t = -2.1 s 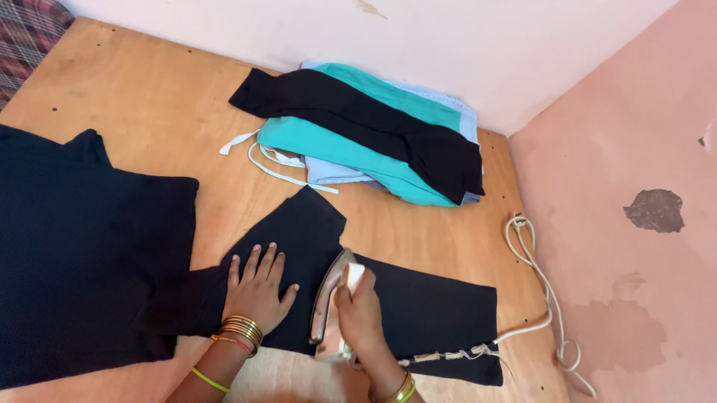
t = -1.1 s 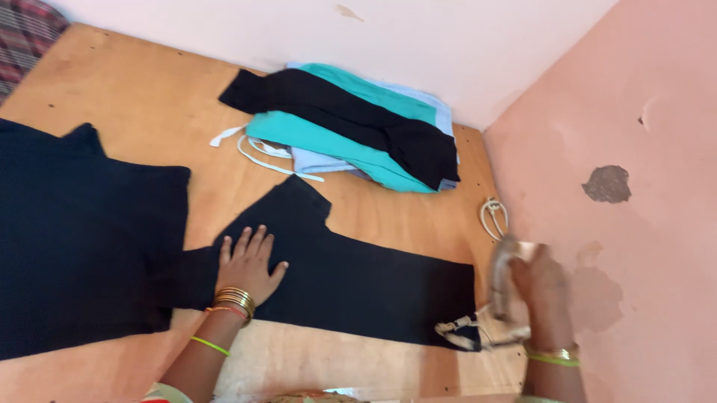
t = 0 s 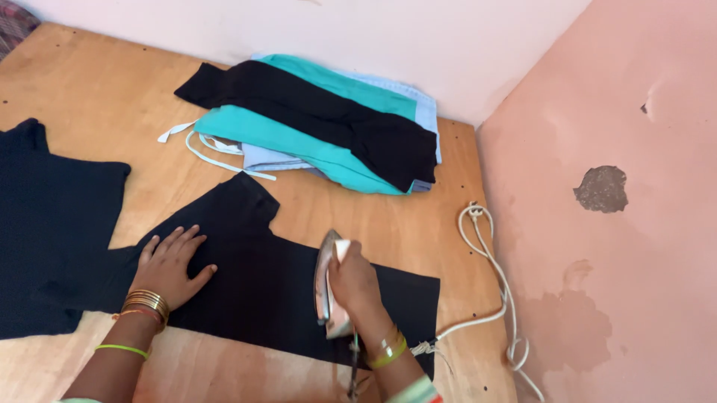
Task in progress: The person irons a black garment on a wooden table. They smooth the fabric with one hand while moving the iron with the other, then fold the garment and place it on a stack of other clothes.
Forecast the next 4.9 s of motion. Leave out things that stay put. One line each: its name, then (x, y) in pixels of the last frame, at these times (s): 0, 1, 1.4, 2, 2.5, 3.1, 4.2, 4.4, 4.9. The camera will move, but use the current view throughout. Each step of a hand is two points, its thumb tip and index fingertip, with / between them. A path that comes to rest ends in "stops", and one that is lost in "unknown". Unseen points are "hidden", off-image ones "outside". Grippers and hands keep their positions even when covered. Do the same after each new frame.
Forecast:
clothes iron with white handle and cord: (334, 284) (548, 389) (410, 335) (407, 260) (425, 221) (429, 210) stops
left hand: (211, 268)/(201, 235) (238, 254)/(218, 233) (371, 318)/(364, 272) (371, 319)/(362, 273) (370, 321)/(362, 274) (370, 320)/(361, 274) (368, 319)/(361, 273) (363, 325)/(358, 279) (361, 338)/(362, 298)
right hand: (332, 253)/(350, 251) (523, 395)/(568, 373) (410, 315)/(431, 310) (405, 228)/(422, 226) (446, 211)/(447, 193) (449, 215)/(455, 200) (455, 312)/(460, 304) (375, 309)/(388, 284) (389, 327)/(412, 294)

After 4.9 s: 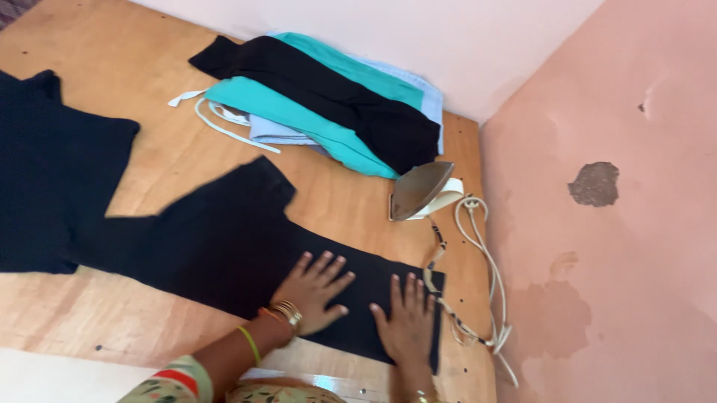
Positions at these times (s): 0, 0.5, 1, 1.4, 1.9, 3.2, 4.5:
clothes iron with white handle and cord: (425, 191) (425, 191) (425, 191) (425, 191) (425, 191) (294, 326) (252, 288)
black short-sleeved top: (263, 257) (306, 299) (316, 288) (305, 281) (295, 296) stops
left hand: (345, 310)/(349, 273) (336, 300)/(331, 271) (275, 261)/(274, 225) (255, 293)/(256, 252) (250, 298)/(254, 253) (216, 287)/(227, 255) (210, 286)/(212, 252)
right hand: (374, 305)/(398, 275) (416, 329)/(440, 305) (375, 317)/(406, 293) (338, 322)/(370, 295) (450, 221)/(472, 210) (300, 312)/(323, 307) (248, 268)/(271, 256)

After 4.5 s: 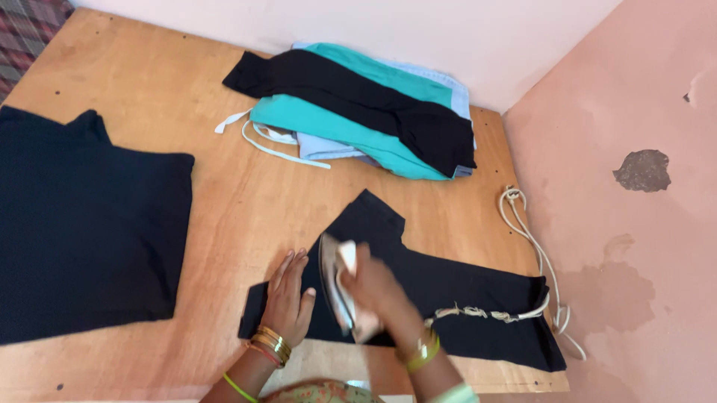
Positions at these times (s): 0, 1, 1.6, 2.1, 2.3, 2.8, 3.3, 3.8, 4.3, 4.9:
clothes iron with white handle and cord: (344, 287) (390, 238) (391, 213) (315, 323) (309, 315) (419, 291) (462, 320) (436, 266) (471, 335) (522, 222)
left hand: (308, 290)/(304, 258) (323, 294)/(320, 267) (289, 284)/(294, 267) (251, 321)/(239, 301) (242, 322)/(241, 309) (342, 302)/(339, 287) (359, 305)/(347, 268) stops
right hand: (342, 269)/(357, 255) (393, 214)/(409, 217) (392, 190)/(398, 188) (316, 309)/(328, 293) (309, 297)/(323, 285) (410, 270)/(419, 263) (445, 302)/(460, 294) (422, 246)/(435, 240) (455, 318)/(467, 309) (529, 218)/(537, 200)

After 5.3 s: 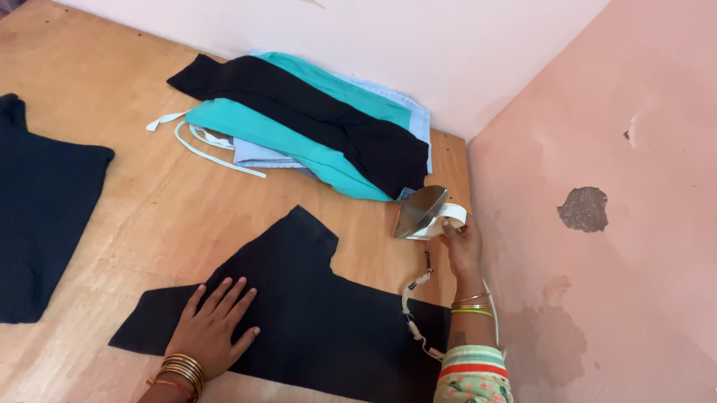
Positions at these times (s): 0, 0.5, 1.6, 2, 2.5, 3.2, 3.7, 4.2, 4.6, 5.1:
black short-sleeved top: (308, 319) (308, 319) (291, 320) (190, 297) (167, 293) (170, 296) (236, 311) (199, 302) (187, 298) (187, 285)
left hand: (255, 330)/(252, 287) (253, 330)/(251, 286) (165, 318)/(165, 311) (51, 274)/(29, 261) (231, 341)/(237, 294) (252, 291)/(258, 260) (319, 296)/(328, 274) (120, 272)/(166, 261) (40, 330)/(50, 318) (270, 389)/(264, 337)
right hand: (446, 221)/(450, 212) (440, 236)/(454, 231) (413, 351)/(445, 338) (322, 349)/(361, 327) (373, 360)/(401, 353) (372, 339)/(369, 338) (445, 344)/(437, 320) (254, 288)/(271, 258) (212, 320)/(235, 298) (289, 301)/(292, 308)

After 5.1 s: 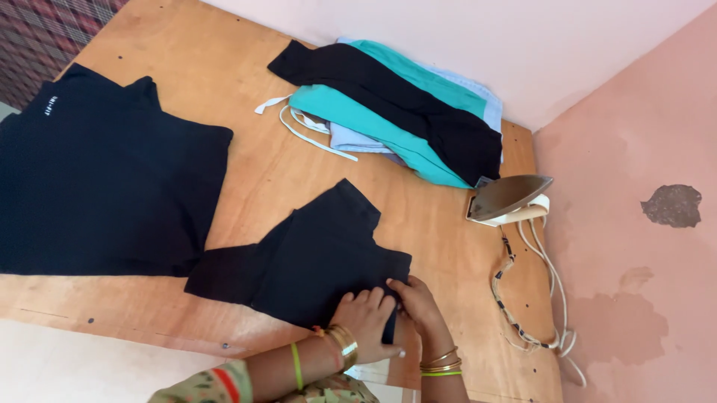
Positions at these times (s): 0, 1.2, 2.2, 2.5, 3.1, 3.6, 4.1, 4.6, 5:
black short-sleeved top: (314, 260) (246, 250) (31, 200) (55, 191) (129, 187) stops
black leggings: (398, 102) (398, 102) (398, 102) (398, 102) (398, 102) (398, 102) (391, 85) (380, 108) (314, 231)
left hand: (396, 353)/(385, 309) (224, 245)/(224, 226) (170, 236)/(173, 220) (176, 238)/(177, 220) (279, 226)/(272, 214) (451, 172)/(451, 160) (427, 111)/(429, 97) (391, 153)/(392, 141) (344, 302)/(350, 291)
right hand: (390, 280)/(390, 286) (293, 186)/(294, 179) (189, 183)/(179, 159) (254, 201)/(252, 185) (418, 277)/(439, 265) (412, 278)/(437, 266) (419, 275)/(444, 263) (406, 280)/(433, 268) (413, 280)/(441, 256)

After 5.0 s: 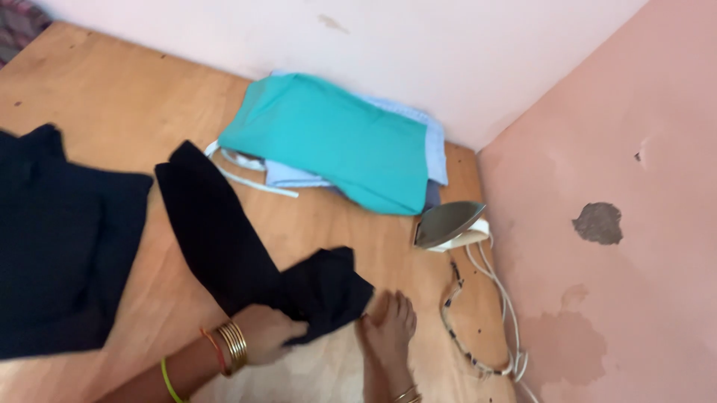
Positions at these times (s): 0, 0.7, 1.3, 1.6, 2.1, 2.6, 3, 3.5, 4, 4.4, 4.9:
black leggings: (252, 280) (234, 327) (272, 329) (317, 320) (390, 136) (282, 326) (287, 319) (252, 283) (243, 280) (236, 284) (223, 309)
left hand: (288, 350)/(296, 336) outside (230, 324)/(238, 309) (230, 274)/(237, 266) (441, 193)/(441, 185) (212, 349)/(219, 306) (192, 311)/(196, 273) (188, 284)/(190, 251) (201, 284)/(224, 255) (161, 289)/(188, 259) (70, 360)/(76, 351)
right hand: (364, 315)/(390, 287) (322, 383)/(283, 360) (403, 394)/(412, 387) (447, 401)/(467, 384) (204, 401)/(209, 370) (404, 394)/(401, 378) (423, 344)/(433, 325) (397, 337)/(410, 313) (385, 327)/(387, 305) (397, 328)/(399, 312) (408, 386)/(396, 366)

